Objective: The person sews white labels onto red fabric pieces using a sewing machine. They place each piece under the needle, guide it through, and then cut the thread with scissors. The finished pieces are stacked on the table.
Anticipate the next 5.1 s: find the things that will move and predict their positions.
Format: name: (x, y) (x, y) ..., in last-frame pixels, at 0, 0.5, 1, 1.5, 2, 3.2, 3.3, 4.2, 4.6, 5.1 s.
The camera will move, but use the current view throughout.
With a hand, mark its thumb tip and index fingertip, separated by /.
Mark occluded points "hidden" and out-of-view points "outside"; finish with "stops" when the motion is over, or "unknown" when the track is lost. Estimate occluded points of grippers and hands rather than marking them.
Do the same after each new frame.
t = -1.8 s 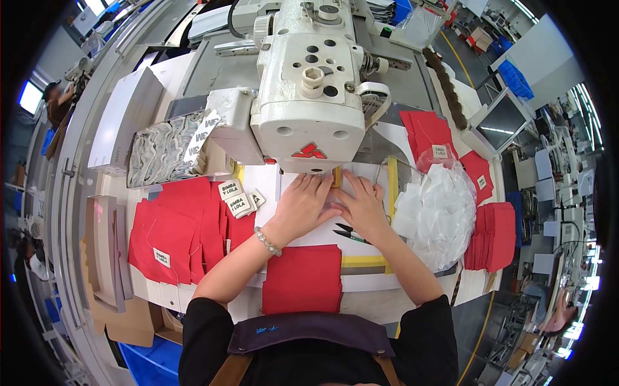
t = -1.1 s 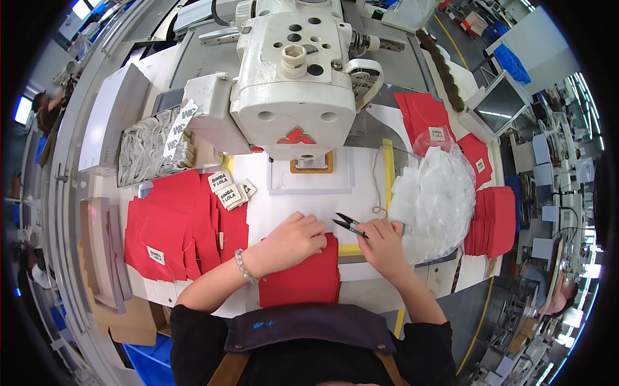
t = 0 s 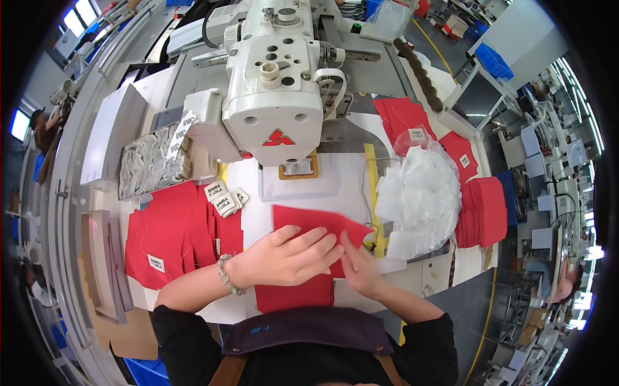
red fabric piece: (319, 234) (345, 207) (345, 190) (313, 175) (300, 172) stops
left hand: (322, 264)/(335, 246) (307, 235)/(316, 226) (304, 221)/(314, 213) (281, 204)/(285, 194) (276, 203)/(278, 189) (270, 203)/(268, 186) stops
right hand: (342, 258)/(339, 228) (357, 234)/(373, 195) (361, 215)/(372, 173) (340, 201)/(337, 168) (329, 185)/(325, 173) (328, 186)/(324, 172) (328, 186)/(324, 172) (339, 190)/(328, 183) stops

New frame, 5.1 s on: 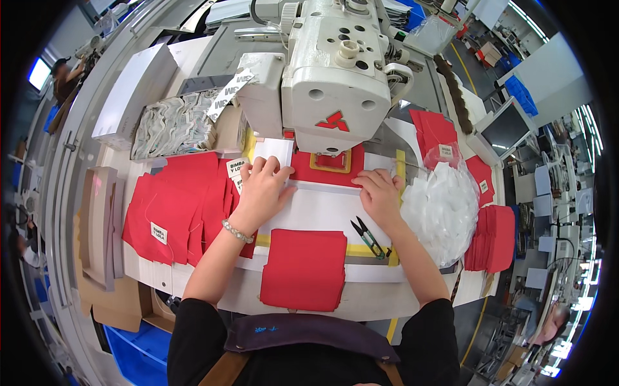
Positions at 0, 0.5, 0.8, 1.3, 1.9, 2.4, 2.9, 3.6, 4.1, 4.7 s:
white BIMBA Y LOLA label: (236, 168) (236, 168) (236, 168) (236, 168) (236, 168) (236, 168) (236, 168) (239, 166) (273, 169) (321, 174)
left hand: (291, 189)/(290, 174) (290, 189)/(290, 174) (289, 191)/(290, 177) (288, 195)/(294, 180) (288, 195)/(293, 185) (288, 194)/(291, 185) (285, 196)/(288, 188) (235, 179)/(234, 169) (234, 162)/(233, 156) (316, 194)/(323, 184)
right hand: (366, 187)/(357, 184) (367, 192)/(356, 184) (369, 199)/(356, 186) (370, 204)/(359, 190) (370, 204)/(359, 190) (369, 205)/(359, 192) (366, 208)/(358, 191) (364, 207)/(358, 189) (348, 211)/(349, 192) (331, 187)/(329, 178)

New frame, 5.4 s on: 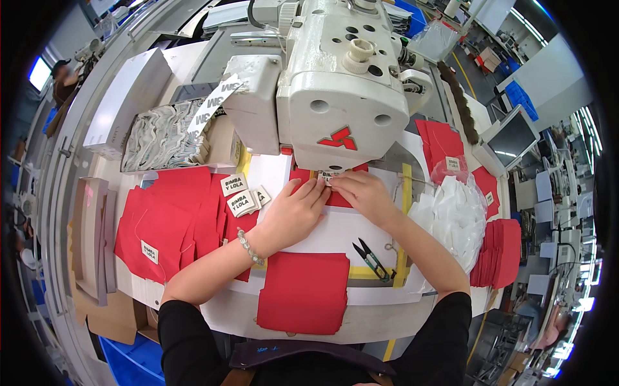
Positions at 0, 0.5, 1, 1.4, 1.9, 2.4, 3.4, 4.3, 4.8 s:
left hand: (319, 215)/(326, 190) (328, 221)/(328, 187) (328, 219)/(328, 187) (325, 217)/(328, 189) (325, 218)/(327, 191) (325, 217)/(325, 198) (333, 220)/(329, 184) (325, 212)/(324, 179) (324, 208)/(308, 166)

